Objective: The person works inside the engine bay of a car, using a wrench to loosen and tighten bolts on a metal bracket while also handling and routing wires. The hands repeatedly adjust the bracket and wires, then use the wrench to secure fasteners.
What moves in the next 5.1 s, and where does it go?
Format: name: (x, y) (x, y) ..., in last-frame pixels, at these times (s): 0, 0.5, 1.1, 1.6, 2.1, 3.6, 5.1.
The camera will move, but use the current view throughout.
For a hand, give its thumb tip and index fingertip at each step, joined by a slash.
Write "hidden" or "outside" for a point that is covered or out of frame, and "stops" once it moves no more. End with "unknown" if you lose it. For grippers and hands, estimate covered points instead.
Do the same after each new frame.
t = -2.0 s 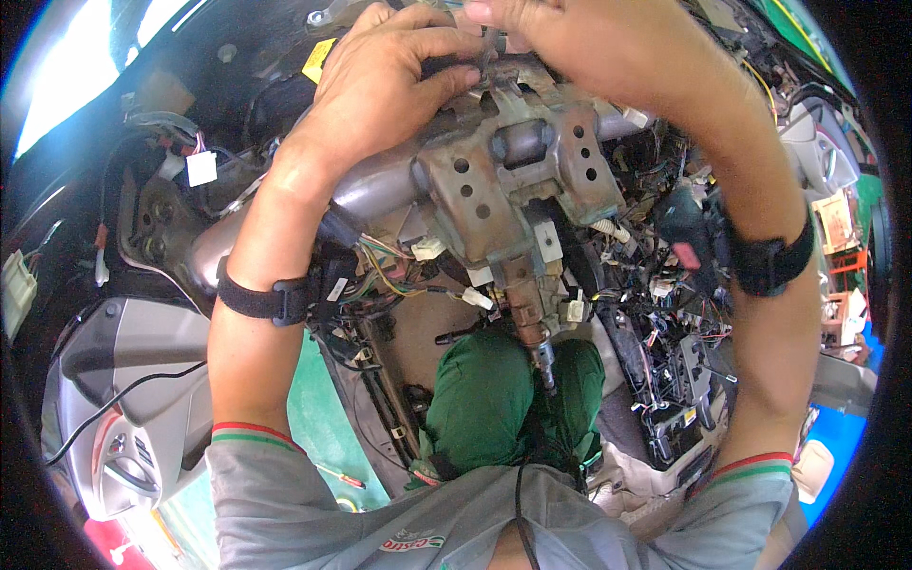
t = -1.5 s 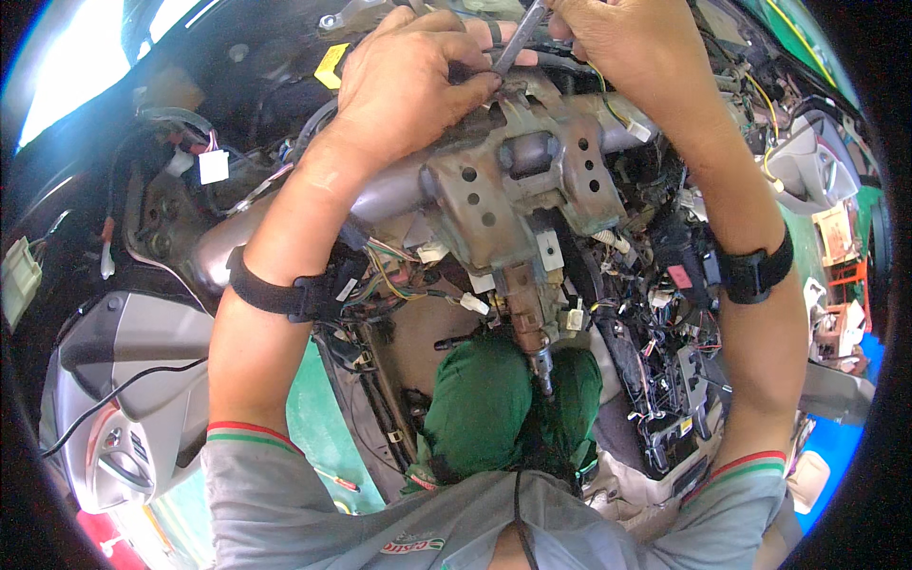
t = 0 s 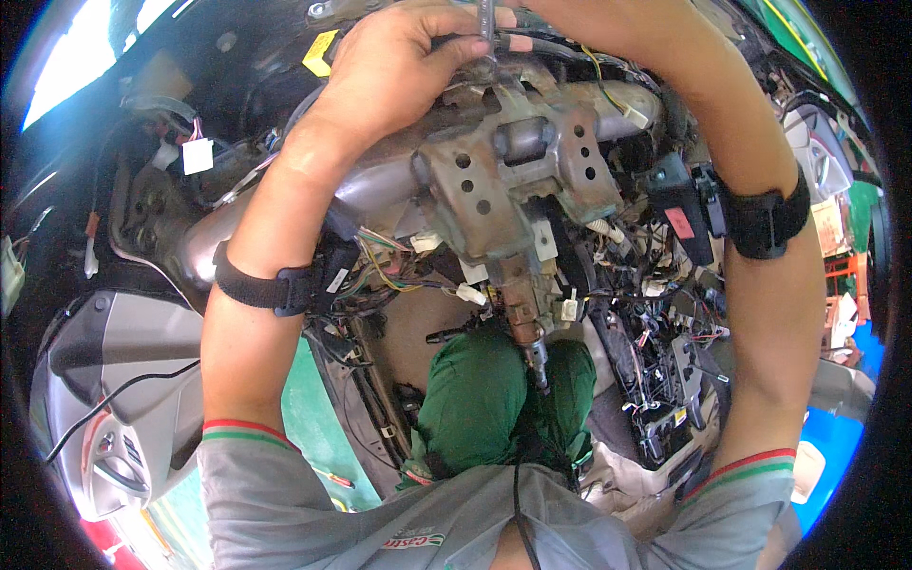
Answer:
silver combination wrench: (486, 20) (481, 23) (484, 29) (474, 32) (485, 32) (596, 80) (606, 83)
left hand: (480, 49)/(477, 37) (476, 46)/(474, 39) (480, 48)/(473, 42) (481, 67)/(486, 52) (472, 75)/(479, 49) (467, 83)/(475, 64) (477, 72)/(480, 60)
right hand: outside outside outside outside/(471, 1) outside (643, 49)/(622, 47) (646, 47)/(625, 45)

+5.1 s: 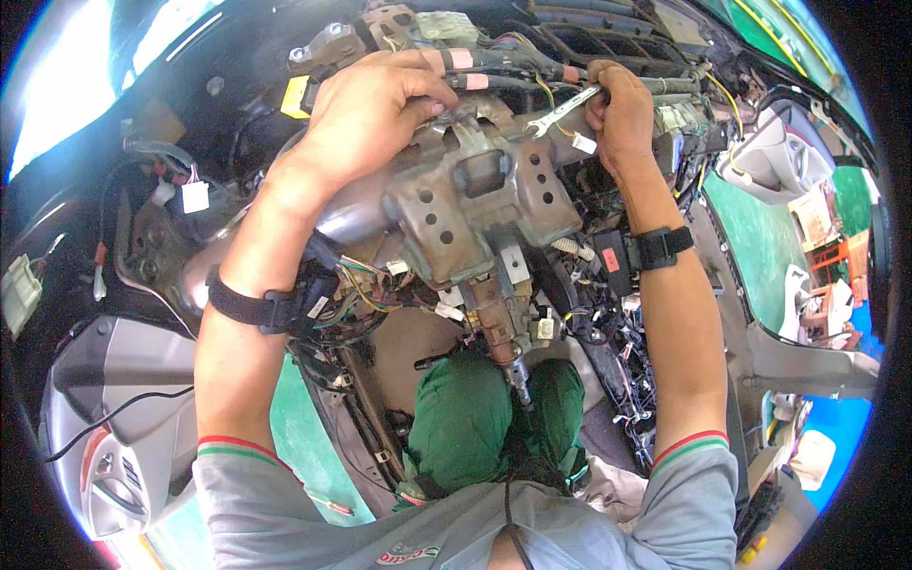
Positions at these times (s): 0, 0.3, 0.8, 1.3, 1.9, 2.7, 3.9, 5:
silver combination wrench: (566, 108) (567, 108) (567, 110) (568, 109) (569, 110) (569, 110) (570, 109) (558, 134)
left hand: (440, 111)/(443, 99) (437, 111)/(441, 99) (437, 109)/(443, 95) (442, 108)/(447, 92) (439, 107)/(447, 94) (441, 111)/(446, 96) (443, 102)/(453, 92) (428, 110)/(426, 90)
right hand: (602, 69)/(582, 70) (604, 71)/(582, 69) (603, 71)/(583, 70) (602, 70)/(585, 72) (602, 71)/(585, 72) (606, 69)/(589, 74) (603, 70)/(582, 71) (515, 44)/(511, 75)

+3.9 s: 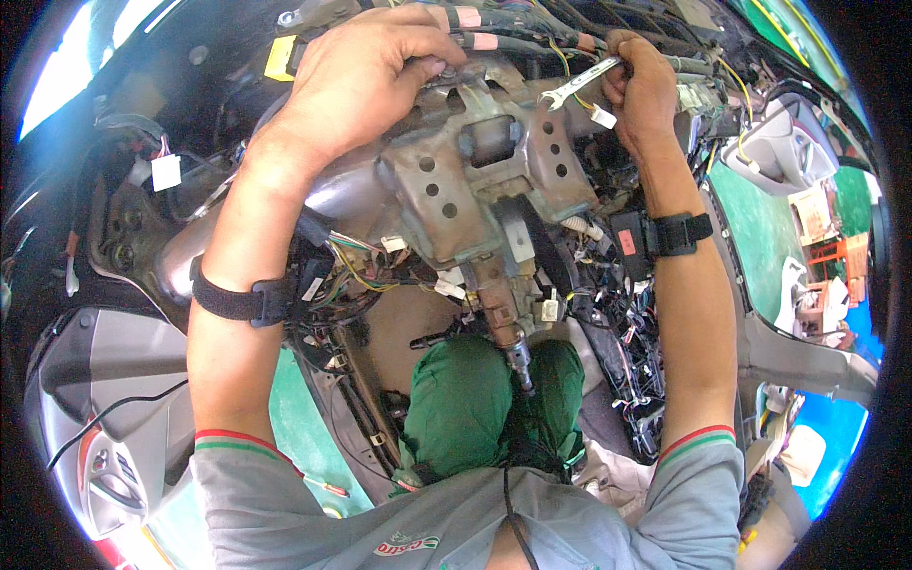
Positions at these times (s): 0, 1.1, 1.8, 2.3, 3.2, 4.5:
silver combination wrench: (583, 80) (575, 103) hidden hidden hidden hidden
black wiring harness with pink tape: (469, 26) (465, 26) (436, 26) (435, 28) (437, 32) hidden
left hand: (446, 64)/(458, 52) (430, 71)/(428, 49) (397, 91)/(390, 77) (396, 89)/(392, 62) (401, 93)/(391, 72) (402, 85)/(390, 60)
right hand: (620, 41)/(596, 41) (531, 2)/(524, 36) (459, 52)/(479, 47) (449, 47)/(473, 44) (470, 49)/(489, 49) (464, 51)/(471, 48)

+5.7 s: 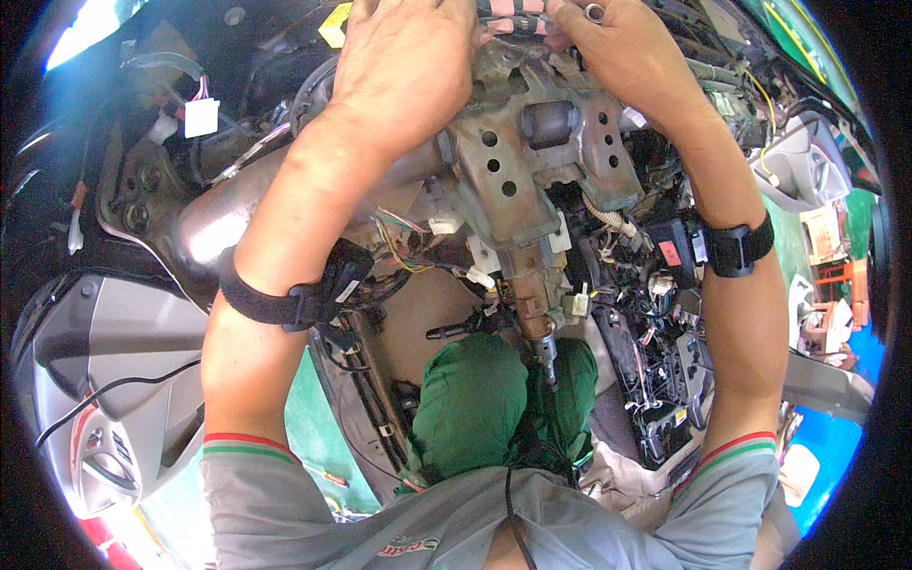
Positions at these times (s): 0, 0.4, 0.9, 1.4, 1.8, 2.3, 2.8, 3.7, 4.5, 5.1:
silver combination wrench: (610, 64) (616, 118) (606, 99) (615, 116) (631, 81) (623, 35) (631, 68) hidden hidden hidden
black wiring harness with pink tape: (510, 13) (509, 12) (529, 12) (531, 12) (518, 11) (549, 1) (505, 15) hidden hidden hidden
small metal bolt: hidden hidden hidden hidden hidden (482, 48) (452, 6) hidden hidden hidden
left hand: (468, 35)/(461, 13) (481, 46)/(458, 24) (484, 21)/(516, 9) (487, 51)/(506, 34) (472, 61)/(503, 44) (471, 35)/(479, 38) (452, 13)/(442, 6) outside outside outside
right hand: (551, 8)/(567, 30) (548, 13)/(559, 56) (550, 20)/(558, 67) (597, 27)/(566, 51) (607, 1)/(596, 37) (603, 11)/(589, 39) (590, 28)/(589, 35) (537, 20)/(543, 16) (526, 40)/(545, 35) (528, 38)/(542, 26)

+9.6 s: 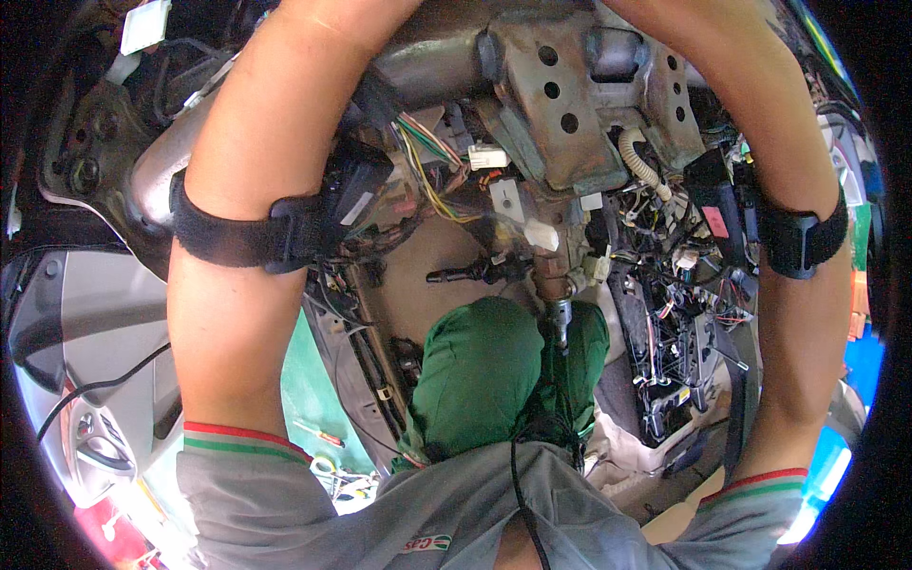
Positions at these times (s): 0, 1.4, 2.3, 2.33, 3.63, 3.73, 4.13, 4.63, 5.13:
silver combination wrench: hidden hidden (582, 1) (582, 2) hidden hidden (673, 10) (679, 1) (688, 4)
right hand: outside outside outside outside (631, 5)/outside outside outside outside outside

